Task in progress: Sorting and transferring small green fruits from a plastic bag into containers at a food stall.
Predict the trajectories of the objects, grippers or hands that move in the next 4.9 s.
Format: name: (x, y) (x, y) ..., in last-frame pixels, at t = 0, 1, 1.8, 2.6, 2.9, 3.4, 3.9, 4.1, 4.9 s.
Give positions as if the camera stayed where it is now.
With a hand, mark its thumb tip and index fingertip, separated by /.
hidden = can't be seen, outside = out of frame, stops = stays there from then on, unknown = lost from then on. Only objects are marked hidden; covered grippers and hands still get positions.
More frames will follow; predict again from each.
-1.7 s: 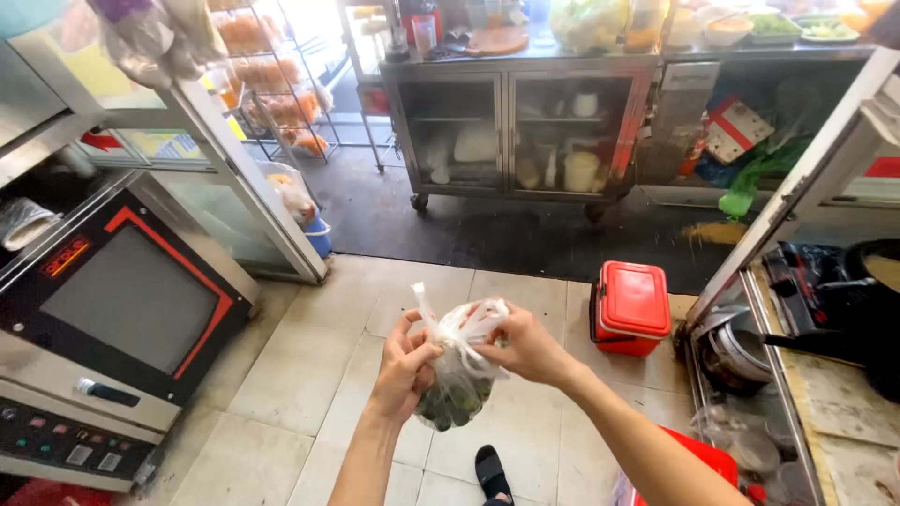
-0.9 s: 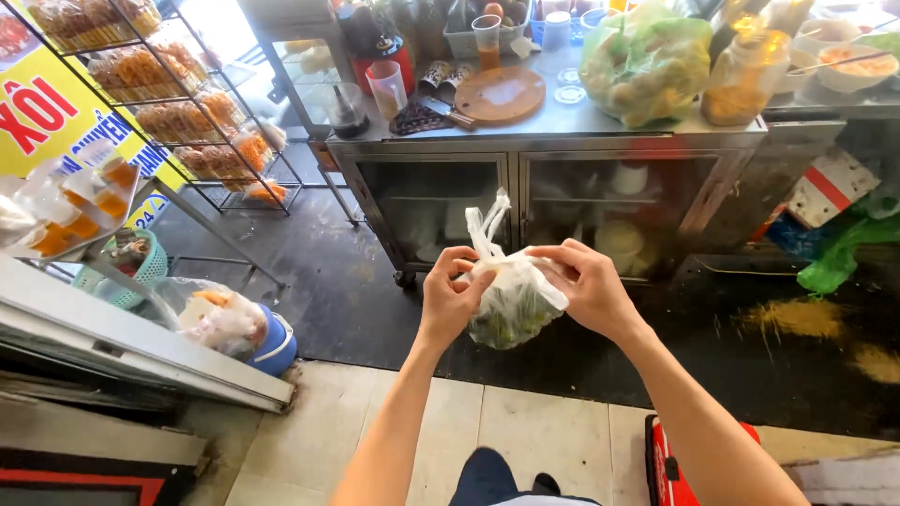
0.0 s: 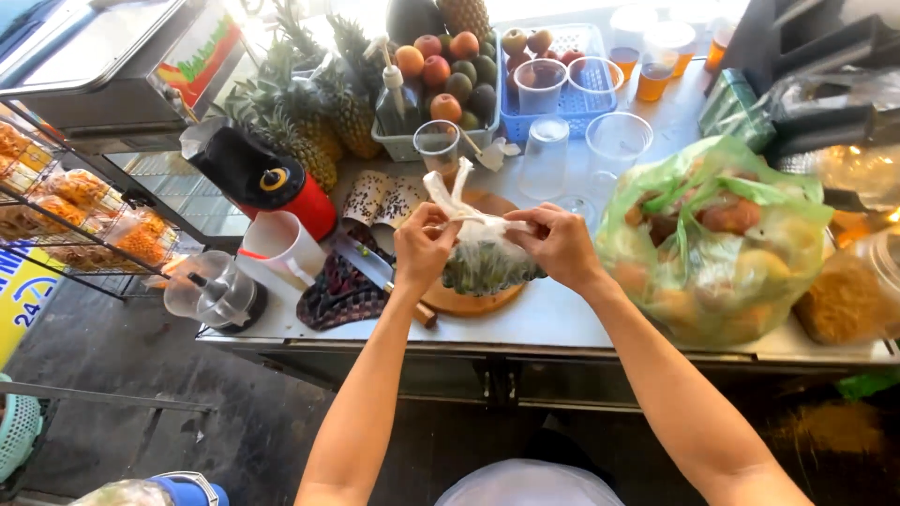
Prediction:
translucent outer plastic bag of small green fruits: (482, 253) (487, 257) (486, 258) (483, 231) (473, 221) stops
clear inner plastic bag of green fruits: hidden hidden hidden hidden (460, 119) (426, 83) (395, 50) (347, 73) (367, 187)
clear plastic cup with a few green fruits: (540, 87) (540, 87) (540, 87) (540, 87) (540, 87) (540, 87) (540, 87) (516, 81) (528, 70)
left hand: (461, 220)/(451, 218) (457, 203)/(451, 193) (417, 237)/(422, 233) (421, 115)/(427, 114) (455, 69)/(451, 31) unknown
right hand: (507, 234)/(508, 215) (483, 212)/(490, 199) (482, 244)/(477, 182) (484, 135)/(484, 106) (489, 57)/(488, 52) (552, 9)/(546, 10) (521, 54)/(518, 50) (520, 61)/(521, 57) (524, 77)/(535, 75)

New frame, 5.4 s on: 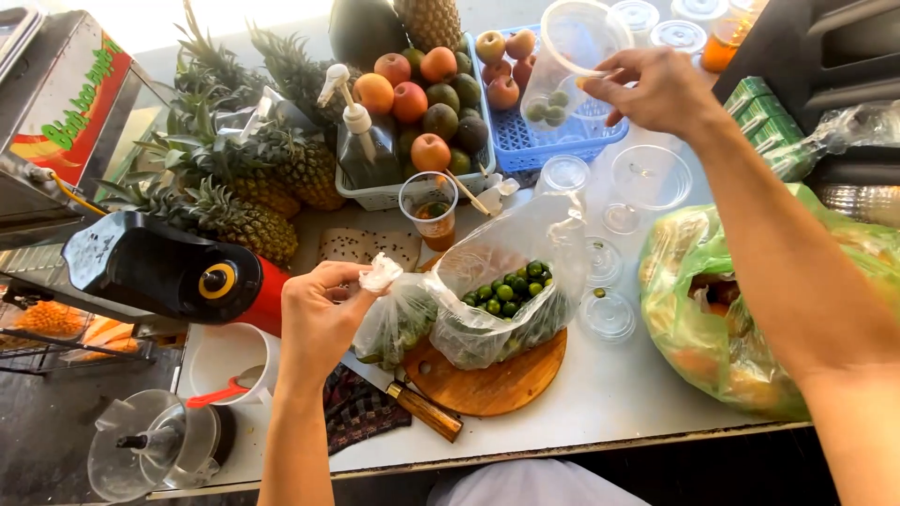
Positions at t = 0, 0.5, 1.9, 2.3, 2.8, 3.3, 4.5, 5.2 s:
clear inner plastic bag of green fruits: (394, 320) (396, 316) (431, 339) (392, 348) (364, 365) (389, 342) (424, 334) (440, 327)
clear plastic cup with a few green fruits: (571, 63) (523, 113) hidden hidden hidden hidden hidden hidden
large clear plastic cup: (602, 103) (602, 103) (626, 356) (606, 347) stops
left hand: (381, 282)/(380, 270) (383, 293)/(383, 278) (413, 349)/(395, 305) (352, 371)/(337, 341) (323, 334)/(329, 343) (361, 387)/(367, 374) (416, 352)/(407, 320) (422, 341)/(419, 317)
right hand: (584, 88)/(591, 79) (527, 139)/(533, 123) (652, 408)/(655, 386) (598, 434)/(587, 398) (342, 329)/(352, 328) (405, 348)/(405, 330) (431, 380)/(429, 350) (497, 356)/(514, 327)

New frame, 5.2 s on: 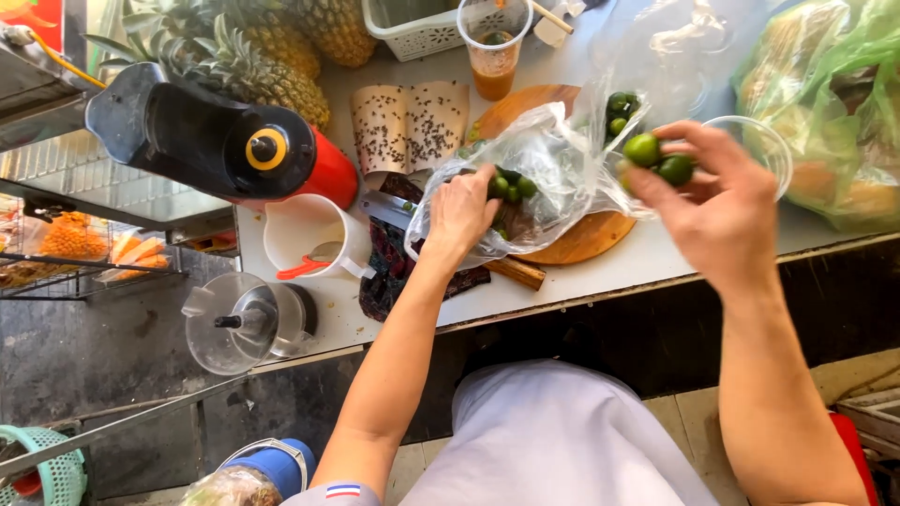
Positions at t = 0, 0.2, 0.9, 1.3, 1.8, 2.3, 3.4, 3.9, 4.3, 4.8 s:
clear inner plastic bag of green fruits: (513, 183) (512, 190) (500, 186) (507, 190) (514, 193) (513, 181) (515, 185) (480, 198) stops
handful of small green fruits: (658, 159) (750, 155) (694, 179) (694, 179) hidden hidden hidden hidden hidden hidden
left hand: (495, 201)/(489, 175) (497, 200)/(497, 171) (507, 233)/(500, 177) (508, 225)/(499, 197) (495, 227)/(495, 211) (546, 214)/(540, 194) (484, 179)/(481, 189) (466, 239)/(439, 224) (455, 237)/(456, 193) (461, 220)/(454, 206)
right hand: (632, 171)/(649, 134) (717, 166)/(742, 135) (525, 201)/(517, 195) (523, 204)/(515, 197) (646, 178)/(631, 156) (711, 164)/(726, 144) (536, 225)/(525, 214) (489, 211)/(472, 176) (490, 215)/(478, 193) (510, 228)/(492, 210)

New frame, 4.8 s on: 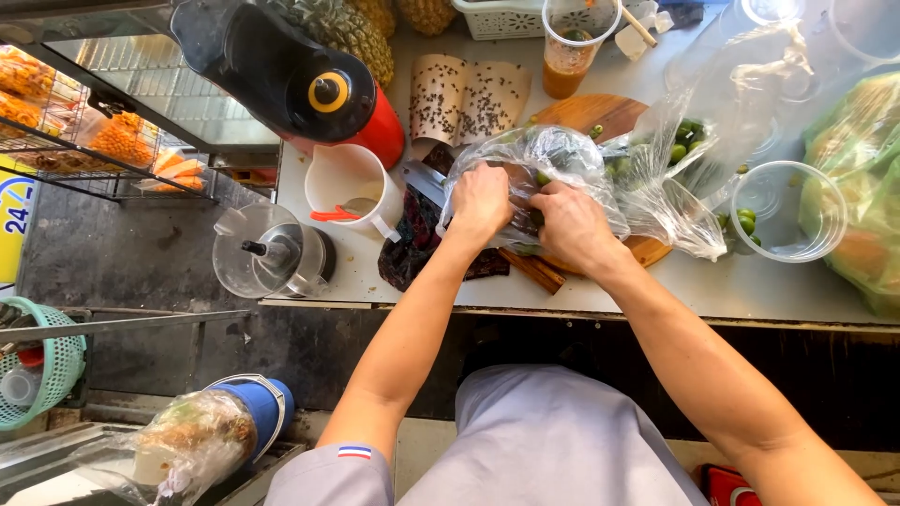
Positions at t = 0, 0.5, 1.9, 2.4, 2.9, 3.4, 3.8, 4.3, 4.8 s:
clear inner plastic bag of green fruits: (527, 180) (532, 169) (544, 167) (551, 176) (551, 176) (538, 174) (549, 168) (549, 170) (542, 174)
handful of small green fruits: hidden hidden (524, 185) (833, 199) hidden hidden hidden hidden hidden
left hand: (502, 202)/(498, 187) (499, 200)/(495, 185) (531, 198)/(530, 175) (832, 217)/(853, 185) (732, 168)/(720, 158) (504, 159)/(505, 131) (518, 144)/(517, 128) (514, 138)/(513, 126) (492, 151)/(487, 124)
right hand: (550, 222)/(536, 200) (538, 198)/(526, 167) (840, 182)/(849, 152) outside (829, 197)/(825, 171) (543, 154)/(535, 137) (551, 136)/(544, 119) (551, 153)/(544, 122) (552, 148)/(559, 133)

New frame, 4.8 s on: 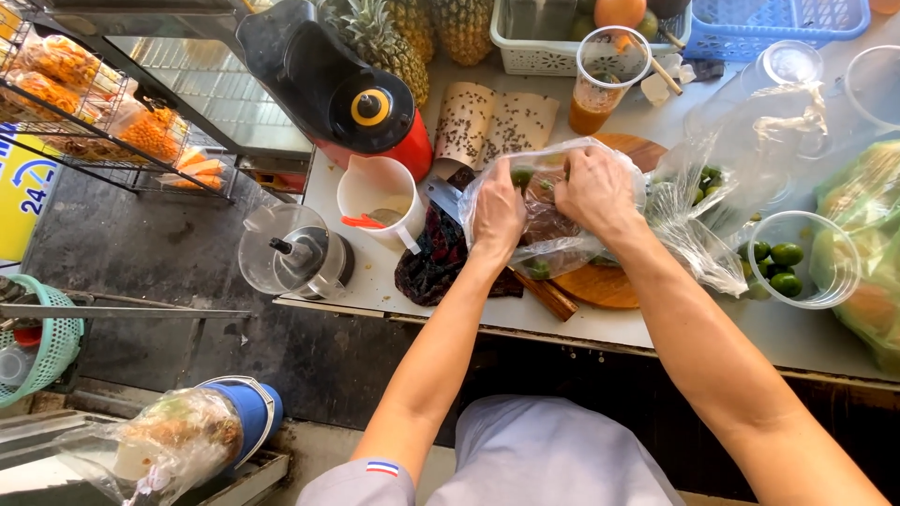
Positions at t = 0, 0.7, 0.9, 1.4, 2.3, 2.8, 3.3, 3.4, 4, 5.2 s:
clear inner plastic bag of green fruits: (551, 208) (537, 212) (536, 221) (552, 211) (509, 209) (499, 201) (502, 210) (502, 207) (522, 215) (549, 219)
handful of small green fruits: hidden hidden hidden hidden hidden (482, 197) (465, 226) (472, 224) (491, 224) hidden
left hand: (505, 181)/(503, 156) (507, 232)/(481, 187) (507, 234)/(499, 234) (507, 173)/(507, 181) (489, 223)/(495, 206) (490, 203)/(478, 192) (472, 200)/(475, 202) (495, 224)/(491, 216) (507, 231)/(505, 222) (880, 207)/(874, 204)
right hand: (563, 184)/(570, 170) (523, 199)/(539, 179) (532, 216)/(547, 203) (535, 215)/(541, 202) (521, 226)/(516, 206) (506, 205)/(505, 196) (510, 207)/(514, 206) (510, 212)/(517, 205) (506, 218)/(511, 216) (883, 265)/(894, 241)

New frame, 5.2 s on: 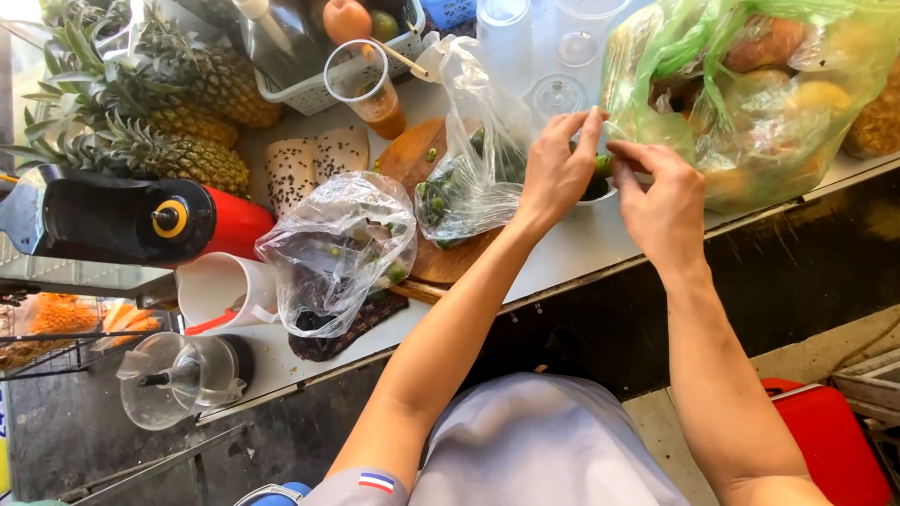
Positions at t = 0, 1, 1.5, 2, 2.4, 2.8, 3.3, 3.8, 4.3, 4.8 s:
clear inner plastic bag of green fruits: (342, 250) (370, 236) (371, 232) (369, 248) (366, 262) (356, 274) (351, 268) stops
handful of small green fruits: hidden hidden (390, 217) (343, 223) (348, 271) (337, 291) (373, 275) (349, 301) (562, 148) hidden
small green fruit: hidden hidden hidden hidden hidden (388, 271) (387, 284) (401, 257) hidden hidden
left hand: (593, 116)/(598, 113) (365, 214)/(358, 190) (402, 229)/(388, 205) (355, 221)/(356, 212) (353, 268)/(352, 249) (345, 279)/(337, 263) (378, 285)/(369, 278) (343, 269)/(365, 272) (582, 153)/(581, 136) (537, 160)/(536, 145)
right hand: (613, 164)/(611, 141) (406, 233)/(402, 223) (403, 245)/(404, 225) (386, 283)/(413, 276) (393, 300)/(402, 278) (387, 291)/(395, 262) (385, 302)/(380, 281) (401, 271)/(408, 243) (626, 142)/(632, 131) (620, 139)/(616, 118)

